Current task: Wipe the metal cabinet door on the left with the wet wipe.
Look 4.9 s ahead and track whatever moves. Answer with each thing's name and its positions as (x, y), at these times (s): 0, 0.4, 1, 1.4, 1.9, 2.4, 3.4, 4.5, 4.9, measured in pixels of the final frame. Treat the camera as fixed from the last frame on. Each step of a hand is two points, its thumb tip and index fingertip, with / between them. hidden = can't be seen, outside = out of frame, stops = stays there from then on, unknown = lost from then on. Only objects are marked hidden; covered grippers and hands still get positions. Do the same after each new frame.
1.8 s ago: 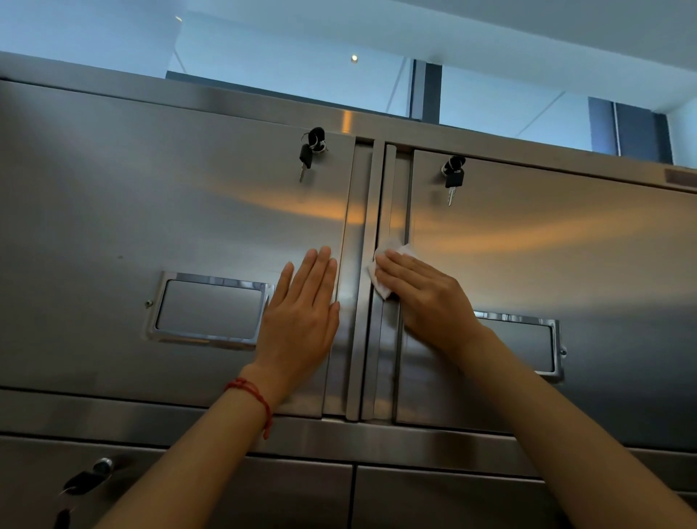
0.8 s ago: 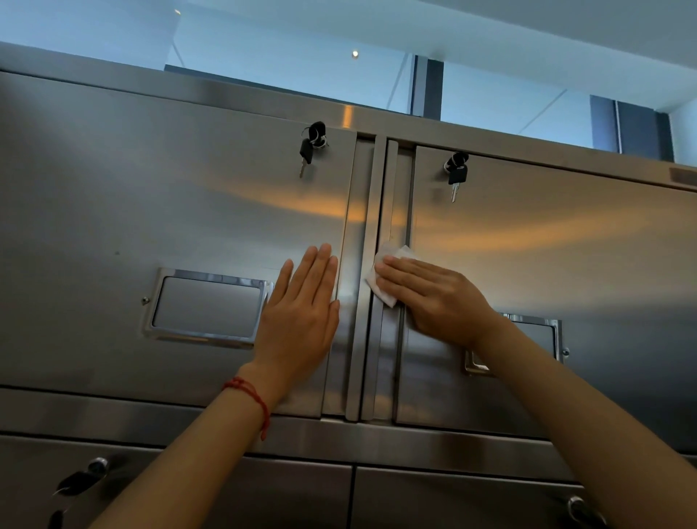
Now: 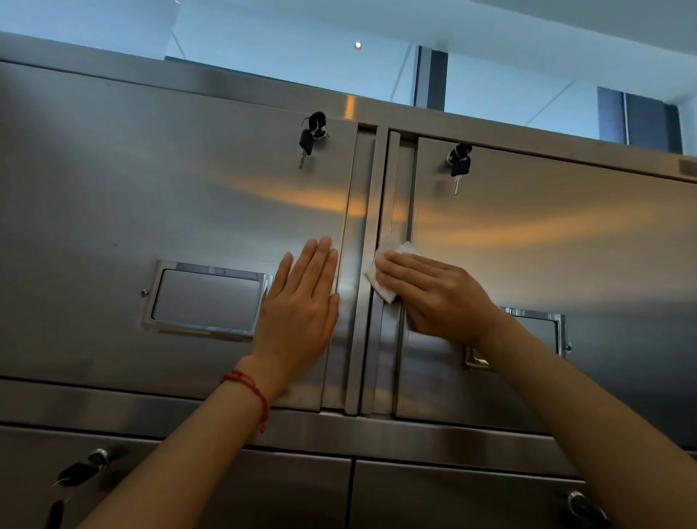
white wet wipe: (389, 270) (389, 269) (390, 266) (392, 264) (391, 265) (396, 227) (392, 247) (396, 229) (396, 228)
right hand: (394, 297)/(382, 270) (391, 296)/(381, 268) (383, 291)/(378, 269) (384, 286)/(377, 267) (386, 286)/(378, 268) (387, 248)/(382, 232) (384, 272)/(379, 256) (387, 248)/(383, 235) (386, 251)/(382, 236)

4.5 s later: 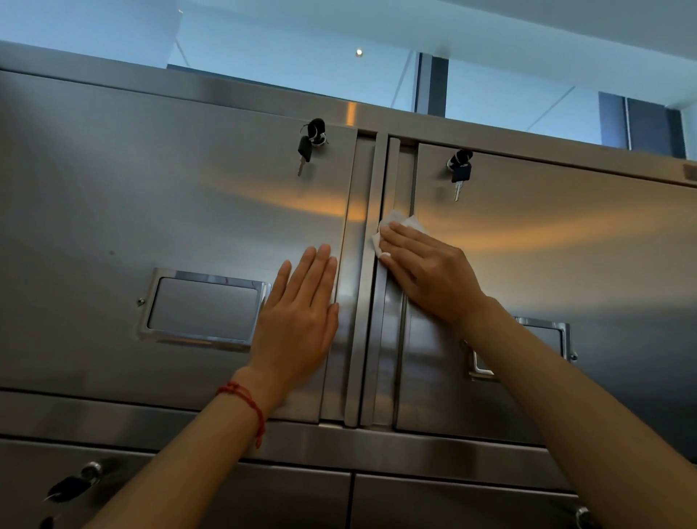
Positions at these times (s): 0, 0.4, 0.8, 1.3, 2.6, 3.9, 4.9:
white wet wipe: (396, 236) (396, 234) (397, 222) (399, 218) (397, 224) (400, 204) (402, 187)
right hand: (387, 255)/(383, 242) (386, 258)/(382, 243) (387, 243)/(384, 230) (388, 238)/(385, 225) (390, 246)/(383, 229) (391, 227)/(385, 211) (393, 212)/(387, 197)

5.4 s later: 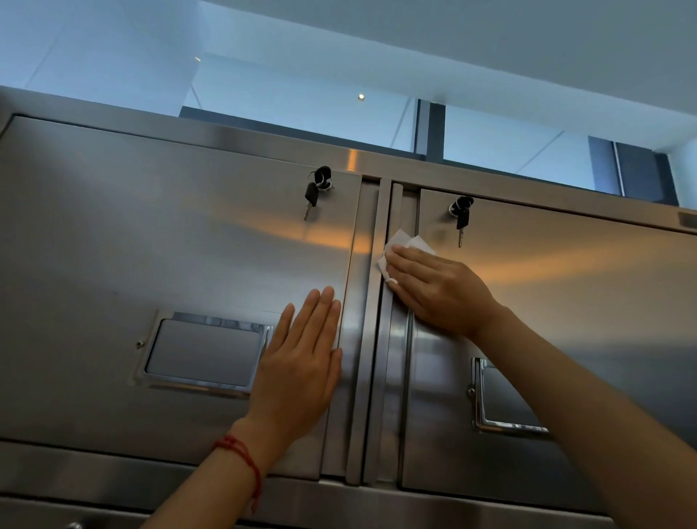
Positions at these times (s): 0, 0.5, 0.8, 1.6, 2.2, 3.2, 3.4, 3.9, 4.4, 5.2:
white wet wipe: (402, 255) (403, 253) (404, 233) (406, 238) (401, 265) (400, 280) (400, 286) (398, 291) (398, 306) (394, 340)
right hand: (395, 279)/(388, 262) (394, 275)/(386, 259) (396, 253)/(391, 238) (394, 257)/(390, 245) (393, 286)/(387, 269) (390, 305)/(385, 288) (391, 311)/(384, 294) (390, 315)/(384, 298) (389, 330)/(383, 313) (385, 363)/(380, 344)

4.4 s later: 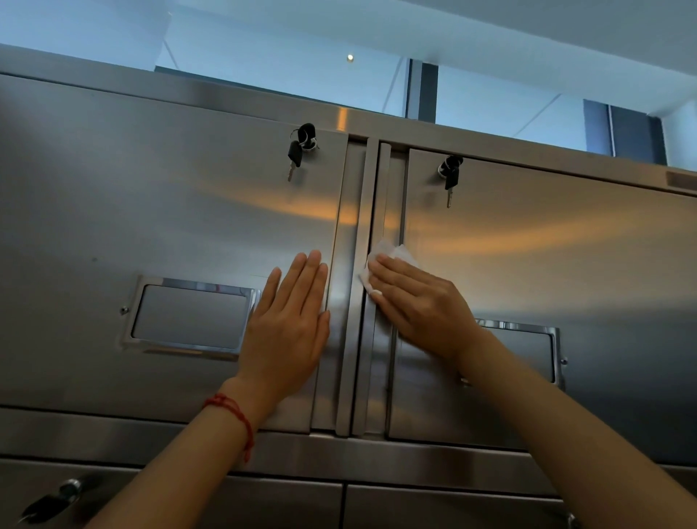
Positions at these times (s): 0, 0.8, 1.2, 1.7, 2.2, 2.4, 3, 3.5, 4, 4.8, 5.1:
white wet wipe: (386, 268) (382, 302) (382, 317) (380, 334) (379, 352) (381, 349) (380, 361) (378, 380) (380, 385) (379, 310) (363, 271)
left hand: (327, 305)/(320, 264) (326, 305)/(319, 264) (326, 305)/(320, 262) (326, 305)/(320, 262) (326, 306)/(319, 263) (327, 306)/(320, 263) (327, 306)/(320, 263) (326, 306)/(319, 263) (327, 306)/(320, 263) (320, 309)/(314, 270) (300, 301)/(293, 260)
right hand: (377, 292)/(371, 275) (373, 324)/(368, 306) (373, 339)/(368, 324) (372, 361)/(367, 343) (370, 379)/(366, 361) (372, 375)/(367, 356) (370, 391)/(366, 373) (369, 411)/(363, 393) (372, 422)/(364, 398) (375, 335)/(372, 313) (355, 301)/(354, 277)

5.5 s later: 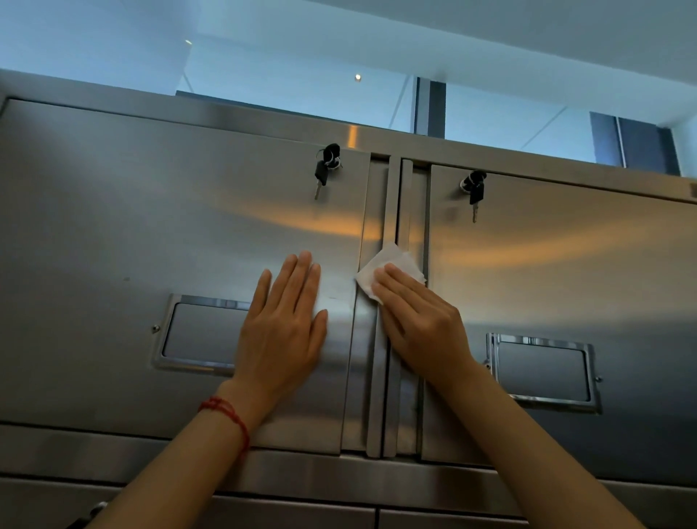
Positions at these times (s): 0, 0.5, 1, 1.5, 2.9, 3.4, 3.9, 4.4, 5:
white wet wipe: (389, 273) (386, 263) (388, 245) (390, 232) (393, 220) (393, 210) (394, 208) (394, 203) (395, 187)
right hand: (380, 302)/(376, 282) (376, 291)/(376, 273) (374, 276)/(378, 256) (375, 265)/(380, 243) (379, 254)/(385, 230) (379, 242)/(385, 221) (377, 233)/(384, 216) (376, 227)/(383, 212) (377, 204)/(383, 190)

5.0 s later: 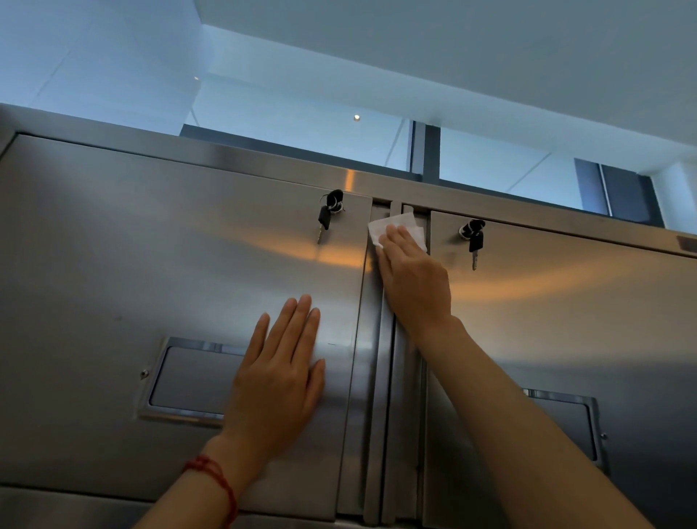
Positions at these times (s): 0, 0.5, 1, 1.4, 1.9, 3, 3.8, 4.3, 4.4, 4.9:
white wet wipe: (396, 232) (397, 228) (394, 232) (393, 245) (393, 257) (398, 233) (393, 318) (392, 349) (392, 349) (392, 359)
right hand: (379, 248)/(384, 234) (379, 245)/(381, 229) (388, 260)/(386, 246) (392, 274)/(384, 258) (392, 287)/(383, 268) (397, 260)/(391, 244) (393, 354)/(382, 331) (395, 387)/(383, 364) (395, 387)/(385, 364) (392, 396)/(383, 372)

